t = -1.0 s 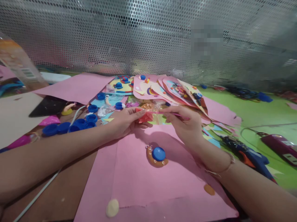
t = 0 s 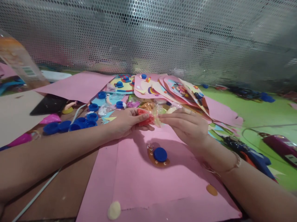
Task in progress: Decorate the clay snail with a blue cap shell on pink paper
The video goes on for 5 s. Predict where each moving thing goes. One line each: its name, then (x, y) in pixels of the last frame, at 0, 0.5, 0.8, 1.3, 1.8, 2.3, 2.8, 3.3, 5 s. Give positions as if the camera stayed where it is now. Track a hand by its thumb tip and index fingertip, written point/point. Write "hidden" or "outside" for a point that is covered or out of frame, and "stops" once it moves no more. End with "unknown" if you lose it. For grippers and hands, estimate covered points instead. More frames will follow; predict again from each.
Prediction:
red clay in clear plastic bag: (146, 117) (147, 120) (146, 115) (144, 113) (144, 114) (143, 112) (142, 112) (143, 114) (140, 114)
pink plastic sculpting tool: (162, 120) (162, 118) (162, 117) (162, 116) (163, 114) (172, 114) (168, 115) (168, 115) (159, 113)
left hand: (153, 115)/(149, 119) (154, 117)/(152, 124) (146, 109)/(144, 113) (147, 114)/(147, 115) (149, 112)/(145, 113) (148, 118)/(142, 113) (150, 117)/(142, 112) (153, 119)/(144, 116) (150, 118)/(141, 116)
right hand: (168, 121)/(157, 123) (165, 127)/(150, 129) (168, 117)/(158, 122) (164, 117)/(157, 121) (166, 113)/(161, 116) (168, 113)/(167, 113) (162, 115)/(162, 114) (161, 114)/(162, 114) unknown

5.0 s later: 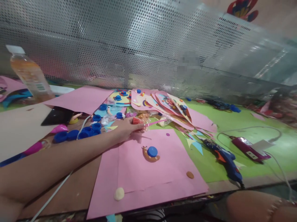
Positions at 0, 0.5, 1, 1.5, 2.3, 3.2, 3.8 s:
left hand: (148, 126)/(140, 125) (148, 126)/(141, 127) (147, 124)/(140, 125) (146, 127)/(143, 128) (147, 129)/(145, 126) (148, 124)/(142, 127) (149, 116)/(139, 130)

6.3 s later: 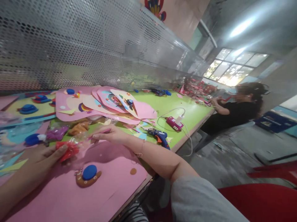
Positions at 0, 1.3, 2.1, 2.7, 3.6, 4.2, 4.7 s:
red clay in clear plastic bag: (69, 150) (67, 155) (67, 155) (68, 155) (67, 160) (69, 157) (69, 157)
pink plastic sculpting tool: (95, 134) (92, 149) (95, 147) (91, 151) (92, 149) (91, 153) (93, 147)
left hand: (72, 144)/(71, 151) (74, 151)/(70, 159) (79, 157)/(73, 161) (78, 156)/(74, 161) (77, 162)/(74, 166) (79, 158)/(75, 162) (79, 158)/(75, 161)
right hand: (92, 138)/(88, 141) (89, 152)/(82, 158) (94, 149)/(84, 154) (95, 149)/(82, 157) (90, 150)/(83, 157) (92, 154)/(84, 163) (91, 143)/(103, 153)

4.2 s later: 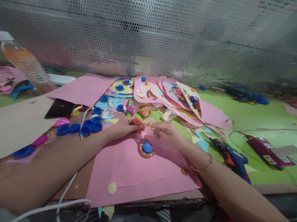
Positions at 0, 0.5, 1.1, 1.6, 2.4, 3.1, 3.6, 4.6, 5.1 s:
pink plastic sculpting tool: (153, 128) (158, 123) (154, 127) (158, 122) (158, 122) (158, 123) (158, 123) (157, 123) (155, 124)
left hand: (145, 128)/(141, 130) (145, 128)/(141, 129) (144, 133)/(143, 133) (145, 131)/(142, 127) (143, 130)/(141, 127) stops
right hand: (154, 129)/(146, 133) (158, 120)/(164, 133) (150, 127)/(149, 135) (157, 119)/(162, 130) (158, 120)/(160, 130) (159, 119)/(161, 130) (159, 120)/(158, 126) (156, 118)/(159, 125) (154, 119)/(156, 126)

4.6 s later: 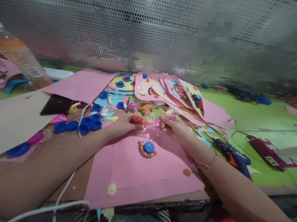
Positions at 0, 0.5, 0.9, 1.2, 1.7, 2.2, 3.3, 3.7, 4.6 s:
right hand: (159, 117)/(161, 124) (156, 118)/(158, 125) (156, 119)/(160, 122) (157, 121)/(157, 120) (157, 119)/(159, 117) (160, 116)/(161, 115) (163, 113)/(159, 115) (164, 111)/(161, 115) (163, 115)/(160, 119)

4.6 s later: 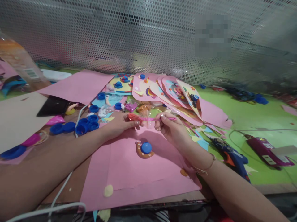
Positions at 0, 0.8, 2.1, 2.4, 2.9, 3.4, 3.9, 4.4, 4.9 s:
pink plastic sculpting tool: (157, 119) (155, 122) (151, 129) (151, 130) (151, 131) (152, 131) (155, 126) stops
left hand: (142, 122)/(141, 123) (142, 123)/(138, 124) (142, 123)/(133, 125) (142, 124)/(132, 129) (142, 124)/(131, 129) (142, 123)/(133, 128) (142, 121)/(135, 124) (143, 125)/(134, 128) (142, 124)/(134, 126)
right hand: (160, 116)/(157, 119) (152, 125)/(147, 120) (152, 131)/(139, 127) (154, 132)/(141, 130) (155, 134)/(144, 137) (155, 133)/(143, 133) (159, 127)/(147, 127) (152, 129)/(141, 128) (154, 126)/(146, 127)

